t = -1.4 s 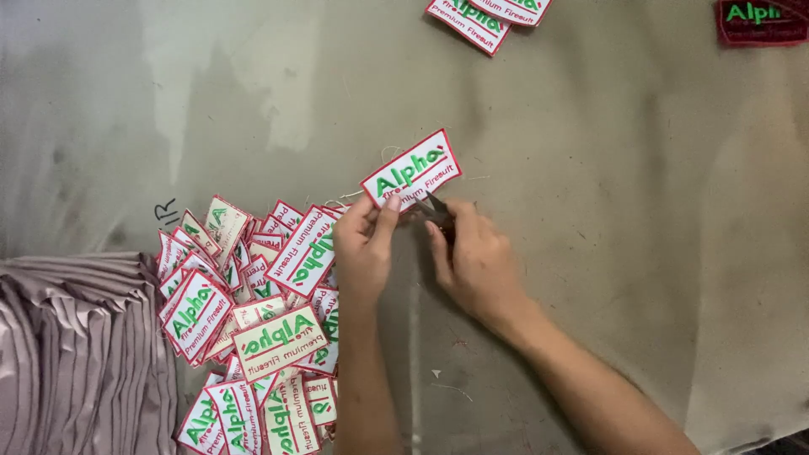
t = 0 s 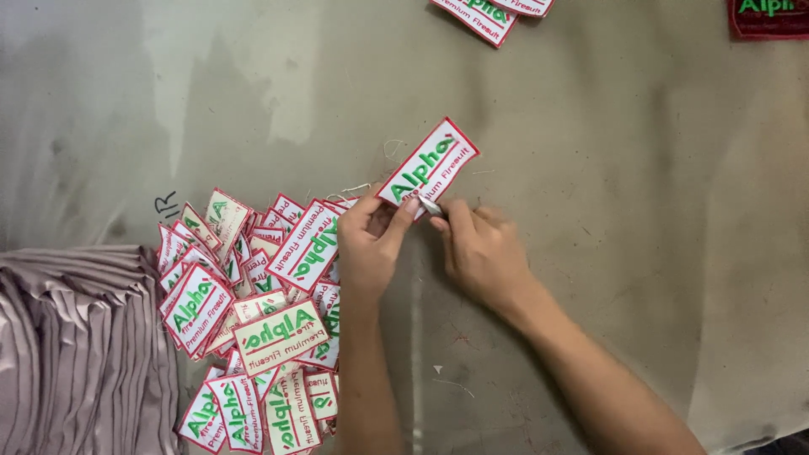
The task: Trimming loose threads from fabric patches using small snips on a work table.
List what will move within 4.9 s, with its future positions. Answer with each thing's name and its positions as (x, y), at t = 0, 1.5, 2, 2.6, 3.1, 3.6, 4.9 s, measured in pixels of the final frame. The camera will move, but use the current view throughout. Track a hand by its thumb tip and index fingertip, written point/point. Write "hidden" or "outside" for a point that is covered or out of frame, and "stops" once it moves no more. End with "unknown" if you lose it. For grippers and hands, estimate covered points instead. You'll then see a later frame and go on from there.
white Alpha patch with red border: (429, 168) (407, 196) (413, 205) (398, 200) (407, 201) (403, 200) (372, 183)
small dark thread snips: (435, 210) (508, 193) (477, 234) (463, 210) (453, 202) (485, 212) (460, 202)
left hand: (421, 200)/(417, 192) (444, 204)/(413, 195) (454, 215)/(407, 207) (438, 204)/(388, 199) (443, 210)/(389, 204) (430, 214)/(403, 209) (409, 191)/(379, 178)
right hand: (437, 216)/(441, 211) (485, 181)/(471, 182) (454, 196)/(449, 199) (445, 220)/(470, 200) (447, 205)/(459, 201) (440, 210)/(463, 190) (437, 222)/(463, 190)

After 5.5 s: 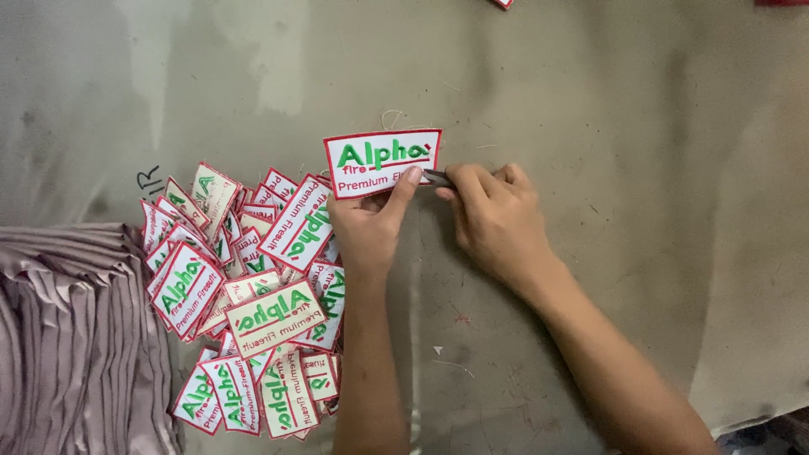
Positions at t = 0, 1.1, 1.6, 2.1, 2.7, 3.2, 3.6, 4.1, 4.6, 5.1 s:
white Alpha patch with red border: (383, 162) (372, 157) (380, 151) (389, 147) stops
small dark thread snips: (440, 178) (439, 187) (465, 163) (451, 172) stops
left hand: (421, 178)/(388, 155) (411, 172)/(380, 154) (413, 181)/(391, 172) (411, 184)/(408, 182) (409, 179)/(411, 184) (406, 184)/(408, 184) (417, 184)/(419, 188) (415, 180)/(417, 196) (415, 181)/(419, 198) (409, 187)/(411, 194)
right hand: (441, 184)/(445, 178) (443, 188)/(451, 191) (458, 172)/(466, 161) (446, 175)/(454, 166) (450, 175)/(455, 176) (444, 177)/(455, 170) (442, 180)/(451, 174) (448, 186)/(456, 182) stops

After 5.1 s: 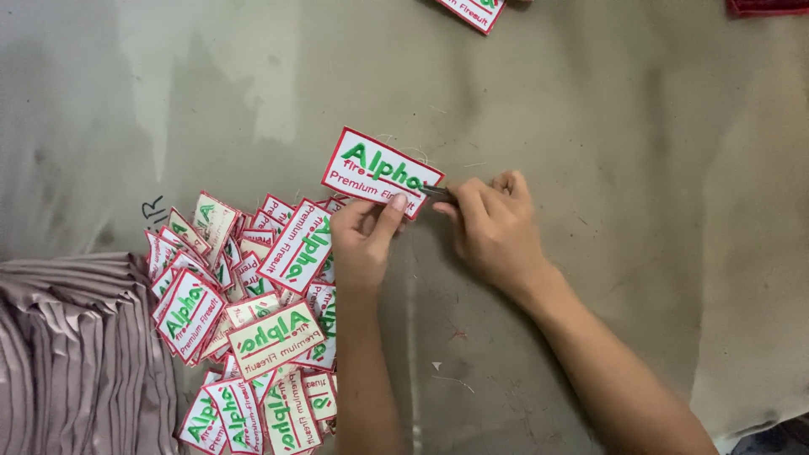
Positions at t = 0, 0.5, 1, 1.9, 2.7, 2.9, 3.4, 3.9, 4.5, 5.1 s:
white Alpha patch with red border: (382, 173) (379, 173) (383, 173) (385, 179) (382, 181) (379, 194) stops
left hand: (400, 207)/(404, 213) (398, 205)/(404, 206) (406, 205)/(409, 217) (412, 200)/(411, 205) (411, 202)/(406, 190) (422, 208)/(396, 181) (418, 211)/(394, 183) (415, 213)/(386, 181) (416, 213)/(391, 187) (423, 214)/(400, 190)

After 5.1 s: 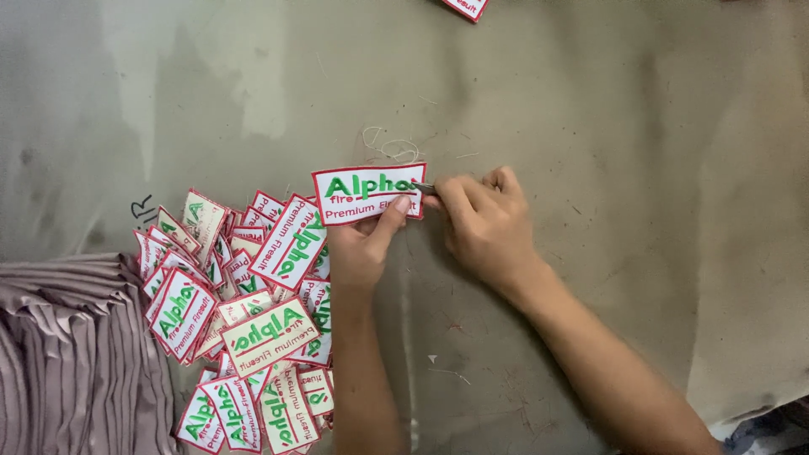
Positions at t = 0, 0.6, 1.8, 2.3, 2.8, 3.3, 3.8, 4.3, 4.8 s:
white Alpha patch with red border: (369, 193) (379, 193) (374, 192) (376, 188) (367, 180) (392, 191) (572, 97) outside outside
small dark thread snips: (429, 188) (429, 189) (432, 192) (438, 183) (443, 178) (467, 176) hidden hidden hidden
left hand: (414, 207)/(391, 183) (418, 207)/(391, 179) (413, 206)/(396, 188) (418, 206)/(396, 182) (403, 182)/(385, 167) (385, 175)/(396, 175) (354, 183)/(384, 184) (394, 178)/(410, 176) (403, 173)/(416, 172)
right hand: (427, 195)/(437, 197) (420, 198)/(433, 186) (426, 199)/(435, 195) (434, 192)/(442, 189) (445, 189)/(440, 174) (448, 172)/(442, 173) (607, 117)/(593, 120) (734, 140)/(720, 133) outside

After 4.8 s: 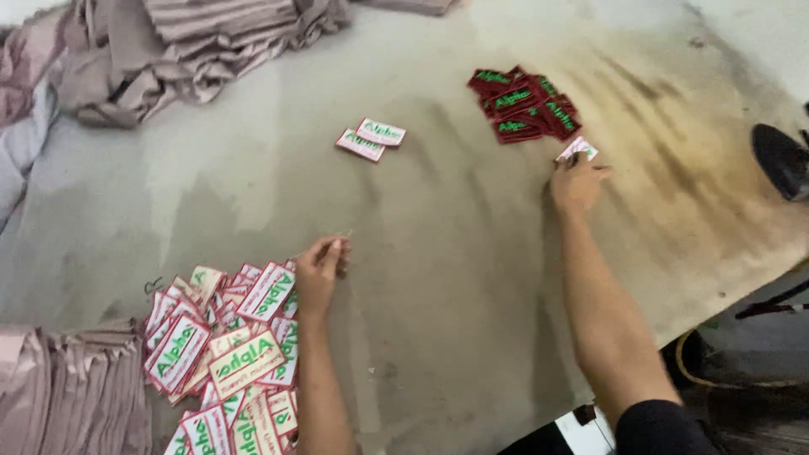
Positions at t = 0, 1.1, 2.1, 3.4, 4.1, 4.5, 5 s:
white Alpha patch with red border: (578, 152) (392, 136) stops
small dark thread snips: hidden hidden (395, 236) (405, 250) (380, 243) (364, 252) (362, 255)
white Alpha patch with red border: (267, 292) (267, 292) (358, 234) (370, 237) (361, 245) (363, 255) (366, 256)
left hand: (339, 242)/(348, 243) (359, 257)/(358, 258) (382, 280)/(367, 256) (327, 245)/(339, 250) (349, 252)/(328, 243) (351, 251)/(342, 244) (346, 255)/(330, 260)
right hand: (567, 160)/(578, 159) (367, 214)/(363, 208) (365, 240)/(379, 246) (368, 249)/(377, 246) (378, 251)/(385, 231) (368, 262)/(372, 243) (370, 267)/(371, 250)

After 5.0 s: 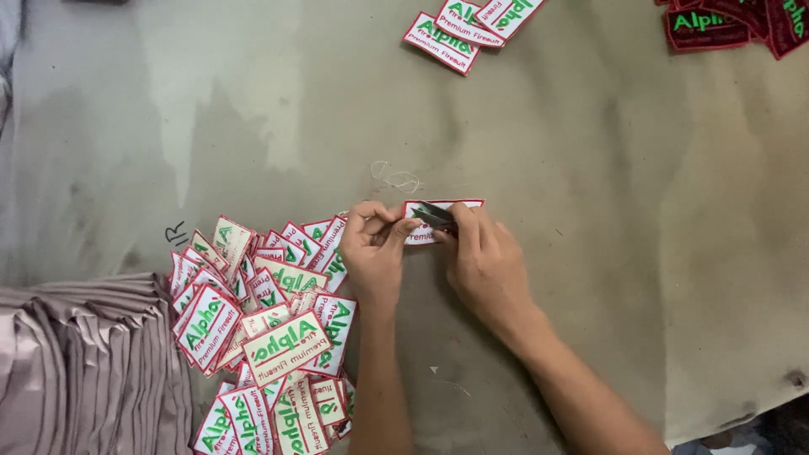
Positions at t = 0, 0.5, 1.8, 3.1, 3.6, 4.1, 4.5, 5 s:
small dark thread snips: (435, 216) (449, 221) (434, 218) (505, 210) (491, 215) (439, 218) (436, 221) (431, 222)
white Alpha patch with red border: (441, 221) (448, 228) (441, 224) (456, 212) (452, 217) (442, 209) (441, 201) (443, 197)
left hand: (413, 217)/(390, 220) (422, 217)/(415, 209) (410, 210)/(403, 210) (387, 208)/(387, 188) (421, 214)/(417, 206) (407, 204)/(411, 202) (403, 211)/(410, 215) (400, 212)/(405, 215)
right hand: (444, 232)/(449, 212) (443, 232)/(451, 210) (441, 229)/(446, 216) (471, 203)/(474, 210) (462, 208)/(471, 208) (440, 235)/(450, 216) (436, 234)/(445, 219) (430, 234)/(443, 221)

